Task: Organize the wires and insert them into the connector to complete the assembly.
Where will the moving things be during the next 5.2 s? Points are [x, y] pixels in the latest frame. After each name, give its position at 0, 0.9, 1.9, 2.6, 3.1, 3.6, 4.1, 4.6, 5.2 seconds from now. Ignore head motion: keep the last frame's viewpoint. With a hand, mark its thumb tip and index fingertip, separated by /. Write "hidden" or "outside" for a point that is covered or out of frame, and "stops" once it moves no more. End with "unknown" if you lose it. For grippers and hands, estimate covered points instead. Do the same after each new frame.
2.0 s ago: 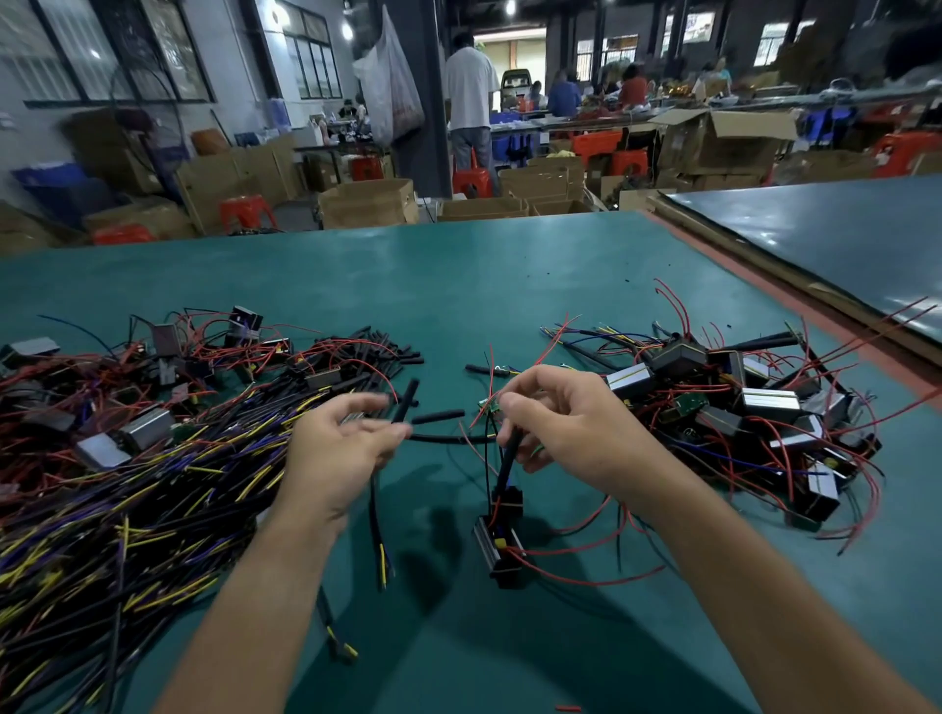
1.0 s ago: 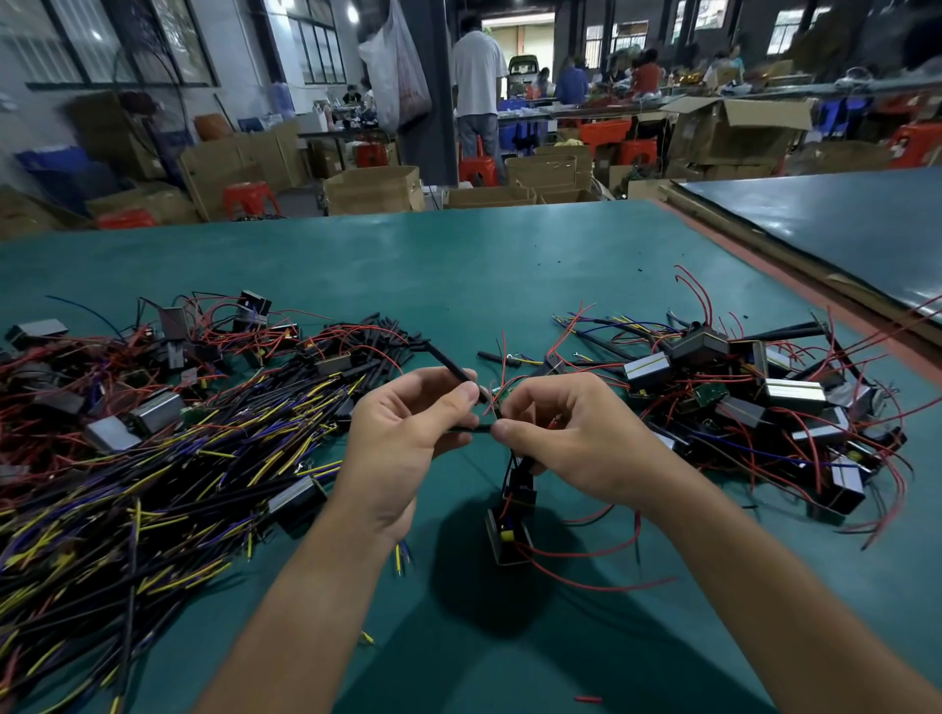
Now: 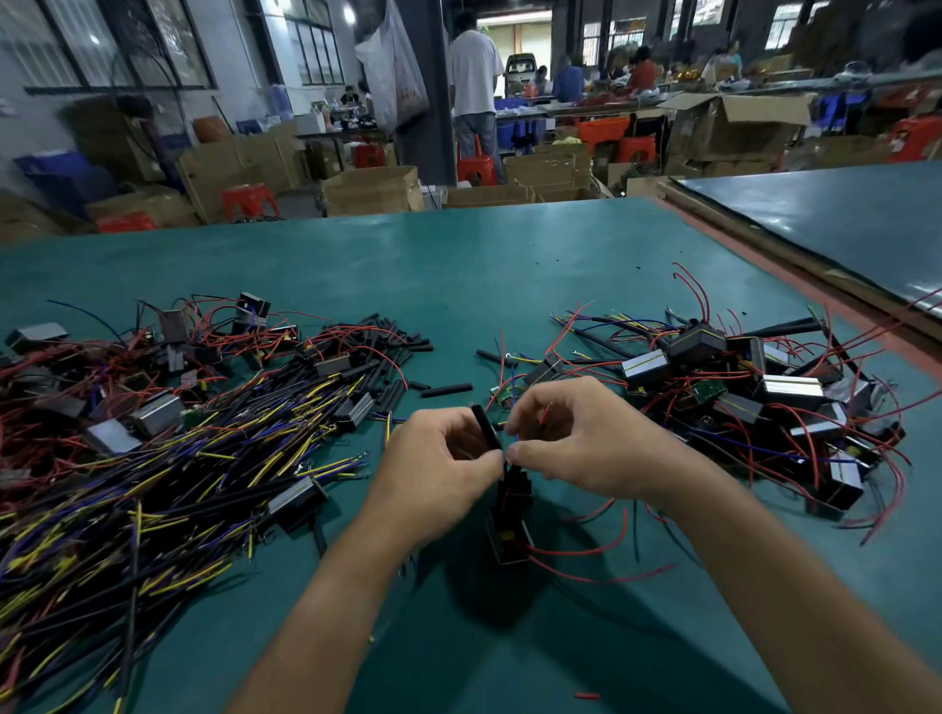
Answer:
black and silver module with red wires: [509, 527] [512, 534] [510, 533] [521, 513] [521, 514] [515, 554] stops
short black sleeve tube: [487, 431] [490, 433] [475, 436] [497, 437] [498, 435] [476, 478] [462, 486] [473, 498] [469, 493]
black sleeved cable with yellow and purple wires: [389, 549] [389, 549] [389, 549] [389, 549] [372, 482] [407, 399] [437, 397] [549, 347] [561, 337]
left hand: [507, 455]/[502, 459] [507, 459]/[486, 470] [517, 451]/[512, 422] [418, 387]/[405, 383] [373, 444]/[382, 426] [418, 377]/[418, 357] [463, 371]/[457, 355] [519, 459]/[512, 440] [516, 432]/[512, 420]
right hand: [505, 446]/[510, 440] [503, 433]/[511, 438] [521, 402]/[520, 409] [536, 386]/[542, 400] [533, 389]/[539, 403] [516, 396]/[513, 414] [492, 447]/[509, 455] [534, 366]/[531, 387] [528, 368]/[526, 369]

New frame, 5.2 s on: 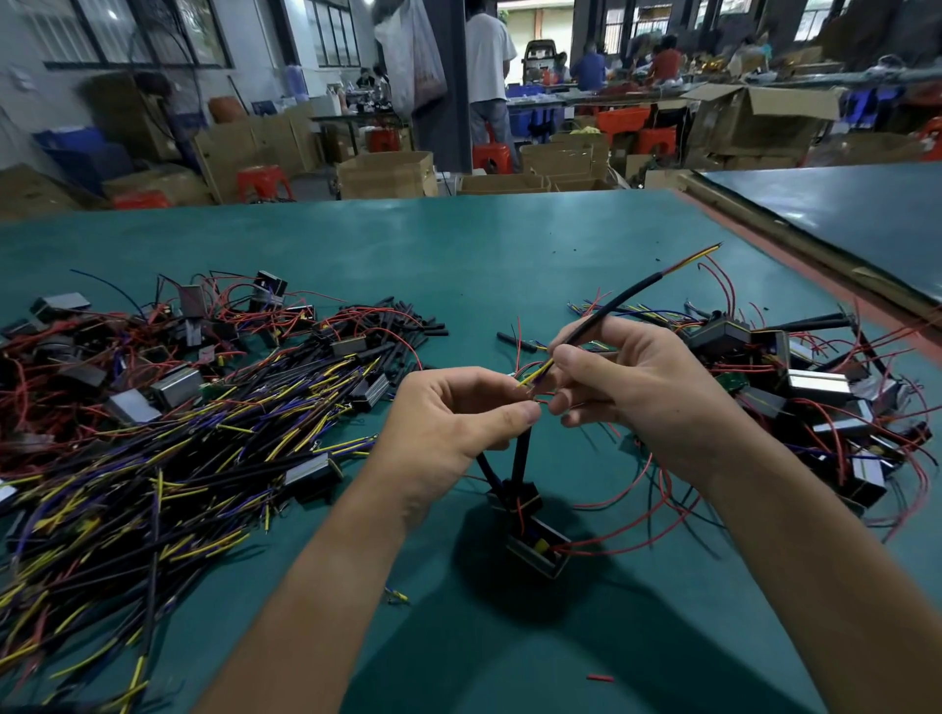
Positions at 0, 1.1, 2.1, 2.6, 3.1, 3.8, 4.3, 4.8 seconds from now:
black sleeved cable with yellow and purple wires: [612, 305] [639, 303] [609, 280] [577, 290] [581, 314] [574, 292] [549, 270] [552, 362]
left hand: [537, 414]/[534, 401] [519, 373]/[521, 370] [530, 385]/[538, 385] [520, 379]/[531, 385] [511, 370]/[518, 383] [505, 374]/[512, 386] [525, 391]/[531, 387] [538, 421]/[533, 402]
right hand: [552, 350]/[551, 351] [550, 349]/[552, 358] [536, 369]/[522, 363] [540, 385]/[518, 377] [533, 397]/[531, 409] [541, 396]/[548, 410] [543, 398]/[534, 410] [540, 401]/[540, 414]

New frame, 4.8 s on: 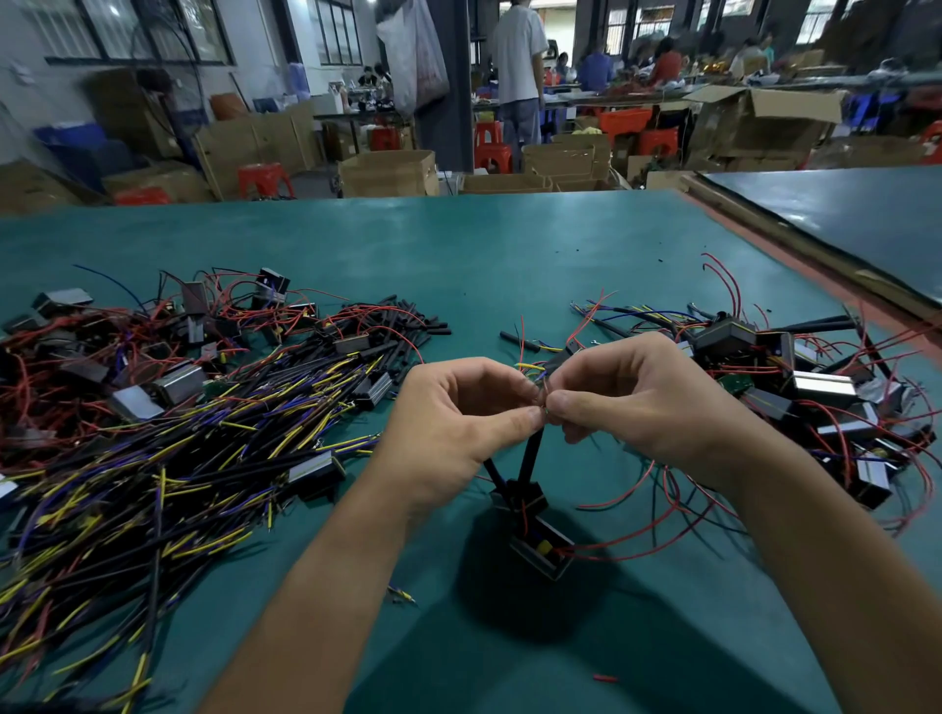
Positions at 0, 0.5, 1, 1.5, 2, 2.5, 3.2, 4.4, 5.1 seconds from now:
black sleeved cable with yellow and purple wires: [559, 361] [559, 361] [556, 359] [564, 358] [567, 360] [556, 359] [562, 363] [559, 319] [562, 328]
left hand: [542, 420]/[538, 401] [547, 419]/[544, 411] [551, 422]/[553, 408] [542, 414]/[540, 404] [536, 429]/[538, 405] [544, 409]/[545, 404] [547, 422]/[551, 412] [546, 411]/[547, 415] [546, 418]/[555, 420]

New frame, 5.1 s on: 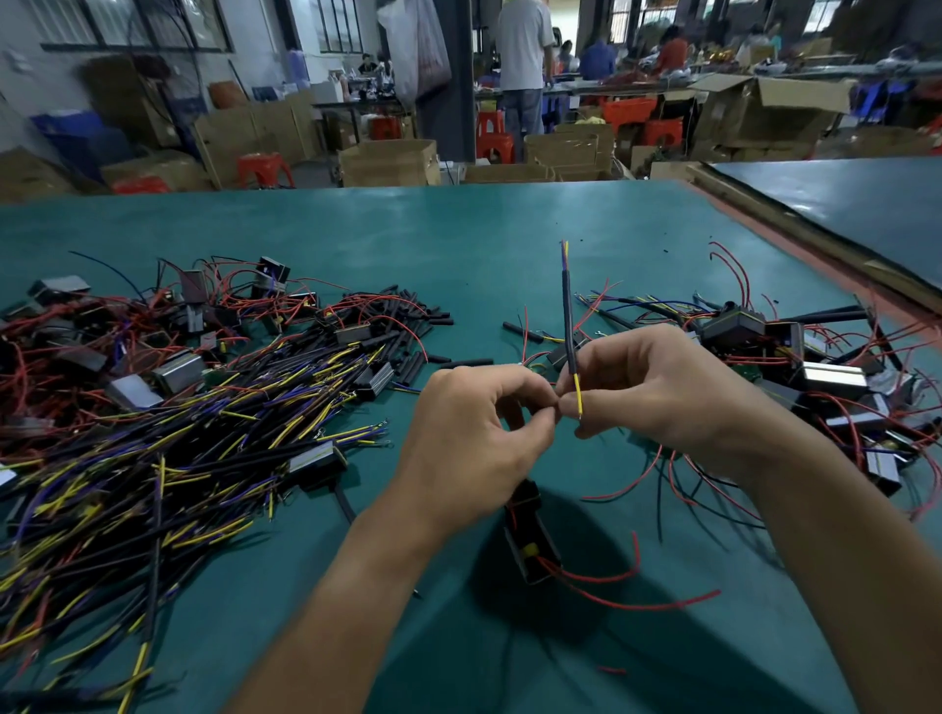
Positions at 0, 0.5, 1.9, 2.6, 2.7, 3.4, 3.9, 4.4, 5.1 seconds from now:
black and silver module with red wires: [530, 536] [531, 534] [529, 538] [531, 538] [529, 537] [538, 536] [561, 535] [578, 507] [559, 545]
short black sleeve tube: hidden hidden [500, 476] [508, 471] [509, 471] [518, 465] [536, 442] [554, 420] [547, 459]
black sleeved cable with yellow and purple wires: [568, 317] [591, 336] [525, 325] [551, 292] [560, 285] [560, 283] [555, 269] [593, 282] [628, 296]
left hand: [552, 409]/[561, 411] [559, 405]/[558, 408] [541, 416]/[547, 425] [575, 422]/[562, 428] [568, 412]/[556, 419] [575, 405]/[560, 410] [557, 404]/[552, 416] [539, 413]/[540, 394] [566, 417]/[558, 409]
right hand: [551, 408]/[552, 410] [566, 406]/[569, 418] [544, 407]/[546, 415] [549, 402]/[564, 419] [548, 391]/[553, 408] [555, 371]/[555, 395] [550, 380]/[542, 388] [578, 344]/[574, 362] [573, 372]/[573, 371]

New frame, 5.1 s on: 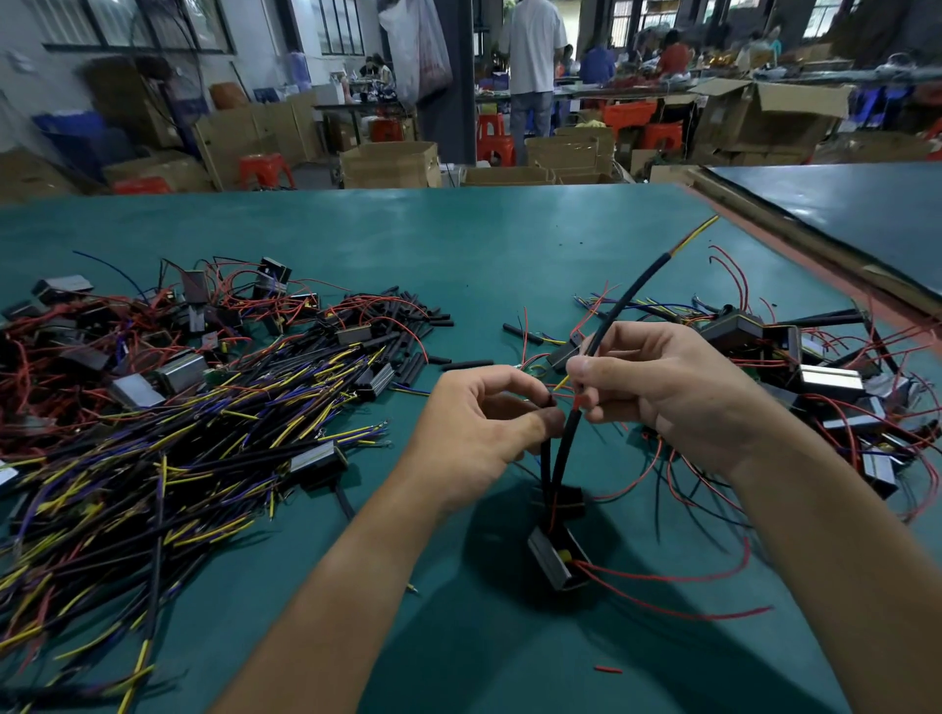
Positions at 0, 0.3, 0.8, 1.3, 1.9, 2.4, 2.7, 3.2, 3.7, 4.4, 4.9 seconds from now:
black and silver module with red wires: [558, 545] [556, 546] [555, 548] [555, 550] [552, 550] [550, 550] [543, 550] [541, 550] [539, 549] [533, 548] [529, 549]
black sleeved cable with yellow and purple wires: [627, 299] [633, 303] [651, 302] [652, 299] [645, 277] [639, 275] [635, 276] [655, 287] [655, 286] [664, 293] [656, 296]
left hand: [566, 417]/[557, 410] [564, 413]/[563, 405] [568, 411]/[570, 400] [565, 407]/[566, 407] [554, 402]/[556, 413] [536, 421]/[528, 409] [550, 420]/[557, 407] [554, 415]/[552, 406] [549, 408]/[561, 403] [559, 413]/[567, 406] [555, 407]/[560, 411]
right hand: [573, 373]/[573, 373] [574, 374]/[569, 375] [573, 380]/[570, 370] [573, 373]/[568, 367] [552, 362]/[566, 378] [555, 366]/[575, 383] [553, 369]/[571, 381] [555, 375]/[563, 378] [550, 385]/[564, 395] [552, 386]/[566, 405] [551, 396]/[570, 419]

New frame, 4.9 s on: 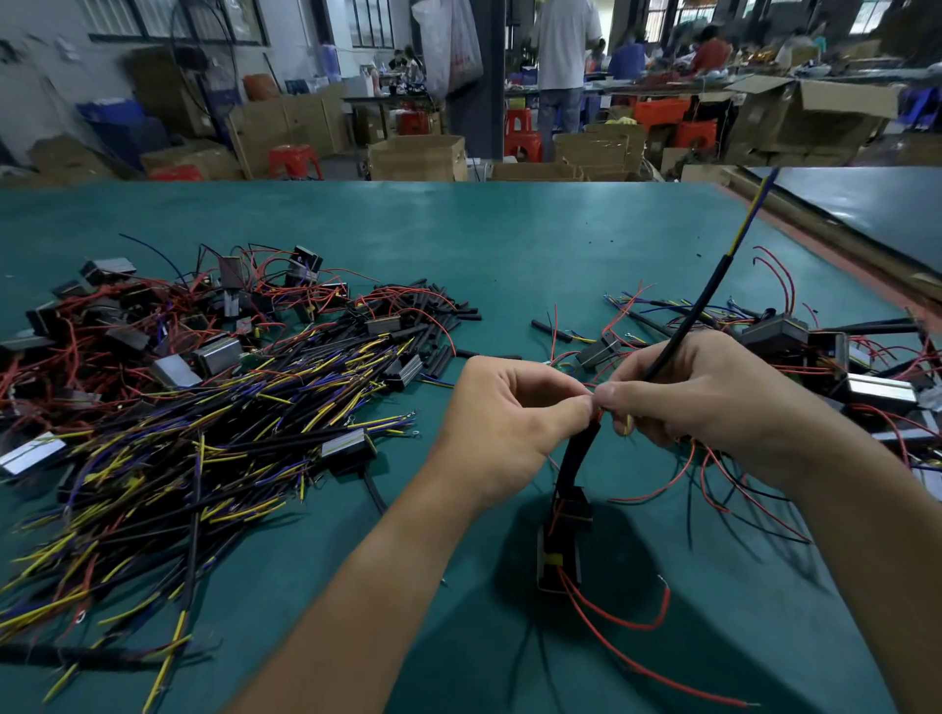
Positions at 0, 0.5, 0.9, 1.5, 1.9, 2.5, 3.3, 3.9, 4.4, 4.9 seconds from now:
black and silver module with red wires: [561, 546] [550, 554] [550, 556] [549, 585] [543, 567] [540, 564] [511, 548] [497, 551] [501, 573] [495, 557]
short black sleeve tube: [570, 461] [566, 463] [566, 464] [572, 478] [573, 462] [568, 470] [566, 465] [562, 469] [562, 480] [560, 476]
black sleeved cable with yellow and purple wires: [705, 296] [698, 299] [698, 297] [696, 299] [708, 307] [720, 305] [717, 306] [696, 313] [722, 334] [702, 320]
left hand: [592, 404]/[598, 409] [590, 404]/[597, 411] [589, 414]/[602, 403] [594, 433]/[600, 426] [589, 412]/[591, 414] [591, 428]/[595, 427] [594, 420]/[598, 425] [592, 420]/[596, 431] [593, 445]/[609, 440] [603, 437]/[612, 448]
right hand: [588, 393]/[607, 418] [587, 395]/[603, 412] [582, 391]/[605, 407] [589, 419]/[602, 417] [602, 394]/[608, 418] [600, 395]/[604, 405] [601, 417]/[606, 420] [601, 414]/[604, 423] [594, 423]/[591, 422] [596, 426]/[602, 418]

